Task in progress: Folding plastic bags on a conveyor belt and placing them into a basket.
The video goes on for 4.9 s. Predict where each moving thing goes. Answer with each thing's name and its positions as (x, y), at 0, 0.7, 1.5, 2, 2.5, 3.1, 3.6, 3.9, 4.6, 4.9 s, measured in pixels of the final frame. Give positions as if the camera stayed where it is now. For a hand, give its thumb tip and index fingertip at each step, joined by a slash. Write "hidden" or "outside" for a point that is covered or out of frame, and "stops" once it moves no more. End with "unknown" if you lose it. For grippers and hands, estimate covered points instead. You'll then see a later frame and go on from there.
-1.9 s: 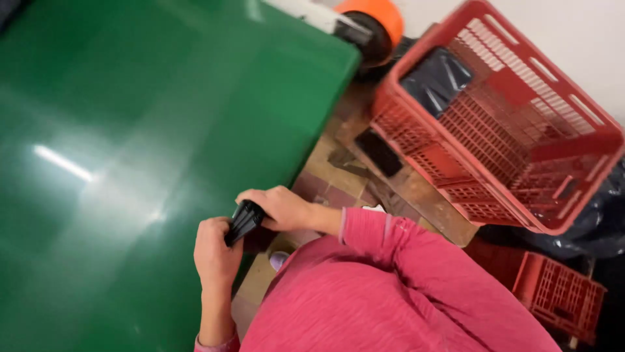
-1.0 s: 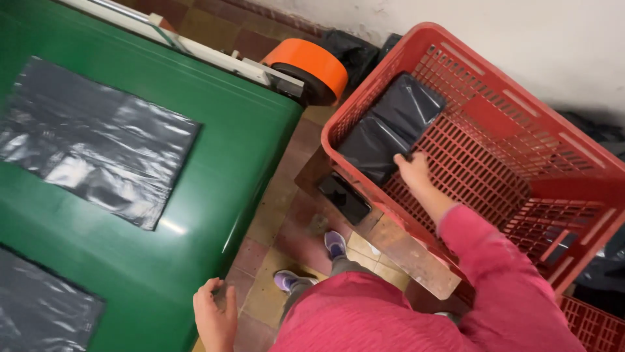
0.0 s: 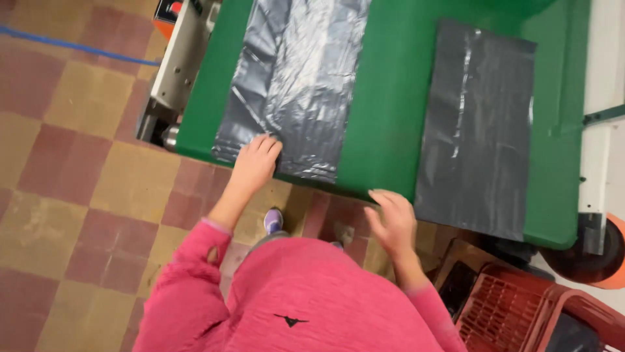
glossy black plastic bag: (296, 78) (258, 78) (302, 53) (307, 60) (299, 68) (308, 99) (301, 97) (273, 72) stops
dark gray plastic bag: (477, 129) (477, 129) (477, 129) (477, 129) (477, 129) (477, 129) (477, 129) (431, 127) (415, 89) (404, 95)
left hand: (273, 159)/(278, 144) (237, 177)/(243, 159) outside outside outside/(259, 20) (280, 102)/(269, 97) (295, 74)/(283, 56) (353, 211)/(390, 190) (412, 5)/(410, 13) (413, 4)/outside
right hand: (368, 209)/(373, 193) (302, 180)/(303, 173) (369, 11)/(374, 9) (352, 5)/outside (338, 84)/(336, 72) (277, 121)/(275, 109) (317, 142)/(321, 133) (399, 228)/(430, 191) (509, 29)/(514, 24) (476, 32)/(493, 13)

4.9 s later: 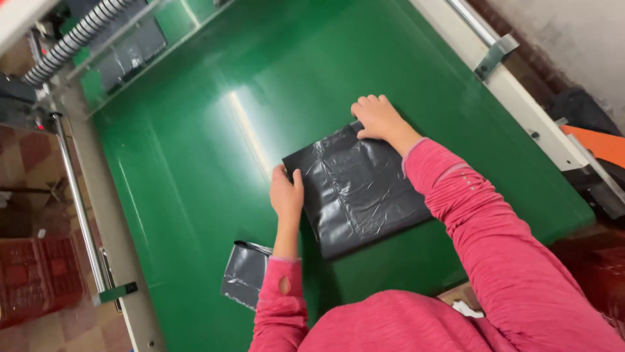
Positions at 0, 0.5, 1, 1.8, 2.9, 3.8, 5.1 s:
glossy black plastic bag: (246, 275) (246, 275) (246, 275) (246, 275) (288, 273) outside hidden
dark gray plastic bag: (359, 191) (367, 203) (403, 220) (414, 272) (288, 279) outside outside
left hand: (297, 170)/(283, 167) (283, 217)/(313, 200) (365, 266)/(357, 262) (381, 255)/(371, 248) (279, 269)/(269, 264) (362, 304)/(356, 297) outside
right hand: (359, 135)/(356, 116) (402, 202)/(397, 198) (395, 278)/(382, 253) (425, 266)/(433, 250) (291, 292)/(294, 256) outside unknown

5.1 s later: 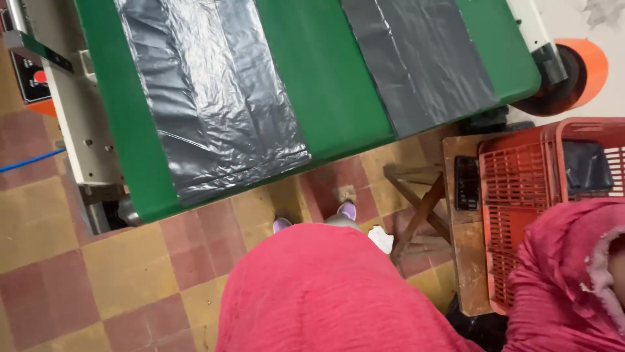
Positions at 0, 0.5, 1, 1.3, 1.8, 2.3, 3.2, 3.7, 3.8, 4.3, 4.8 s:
glossy black plastic bag: (215, 88) (215, 88) (215, 88) (215, 88) (262, 59) (251, 70) (272, 73) (265, 71) (268, 74) (306, 93) (319, 100)

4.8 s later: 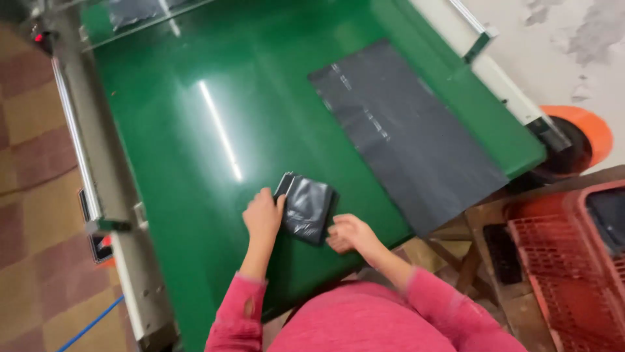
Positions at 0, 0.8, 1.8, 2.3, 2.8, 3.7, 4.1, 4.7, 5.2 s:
glossy black plastic bag: (306, 207) (288, 207) (288, 207) (288, 207) (288, 207) (310, 207) (316, 212) (440, 189) (572, 177)
dark gray plastic bag: (405, 135) (380, 157) (372, 154) (385, 156) (413, 150) (311, 197) (319, 206) (462, 180) (587, 170)
left hand: (285, 197)/(269, 197) (395, 160)/(394, 155) (309, 151)/(330, 146) (376, 189)/(372, 171) (396, 134)/(394, 153) (294, 185)/(279, 187) (307, 195)/(287, 193) (443, 174)/(423, 146) (409, 223)/(401, 214)
right hand: (339, 228)/(334, 222) (468, 132)/(463, 125) (413, 131)/(409, 124) (427, 155)/(421, 148) (413, 185)/(402, 175) (329, 204)/(330, 184) (332, 201)/(336, 185) (479, 185)/(491, 178) (598, 181)/(597, 178)

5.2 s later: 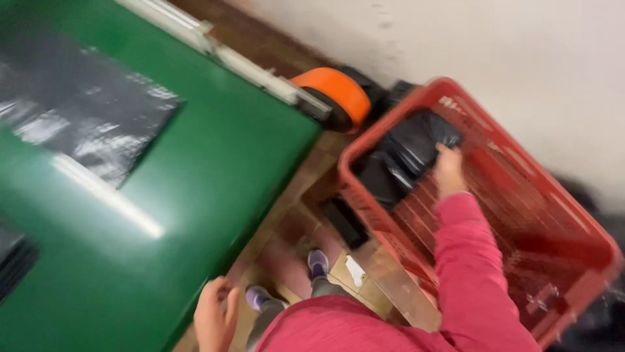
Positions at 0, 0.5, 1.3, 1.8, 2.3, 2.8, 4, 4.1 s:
dark gray plastic bag: (423, 137) (462, 155) stops
glossy black plastic bag: (14, 256) (14, 256) outside outside outside outside (76, 315) (66, 327)
left hand: (236, 290)/(227, 282) outside/(149, 349) outside outside outside outside (29, 331)/(28, 327) outside/(59, 323)
right hand: (438, 141)/(440, 136) (309, 236)/(305, 226) (156, 304)/(180, 300) (150, 340)/(168, 312) (168, 336)/(167, 310) outside/(135, 337) (84, 261)/(77, 255) (75, 290)/(58, 286)

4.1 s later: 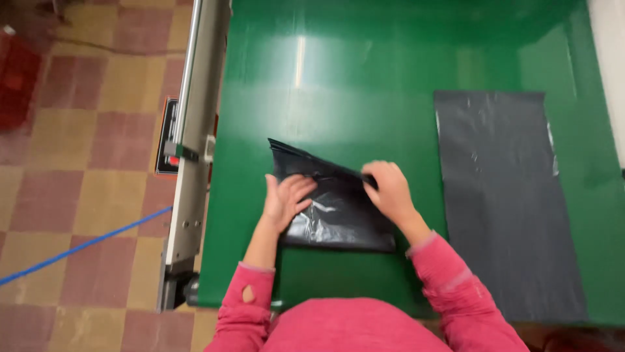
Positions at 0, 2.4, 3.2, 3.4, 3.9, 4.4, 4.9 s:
glossy black plastic bag: (334, 200) (368, 225) stops
dark gray plastic bag: (506, 203) (495, 225) (484, 190) (495, 196) (501, 206) (522, 220) (462, 235)
left hand: (278, 173)/(308, 182) (508, 304)/(511, 289) (481, 166)/(458, 160) (426, 160)/(444, 169) (468, 241)/(477, 221) (524, 182)/(503, 198) (451, 229)/(448, 220)
right hand: (366, 183)/(366, 172) (612, 302)/(601, 291) (532, 152)/(537, 141) (570, 208)/(576, 201) (552, 243)/(552, 225) (548, 245)/(542, 237) (480, 246)/(484, 231)

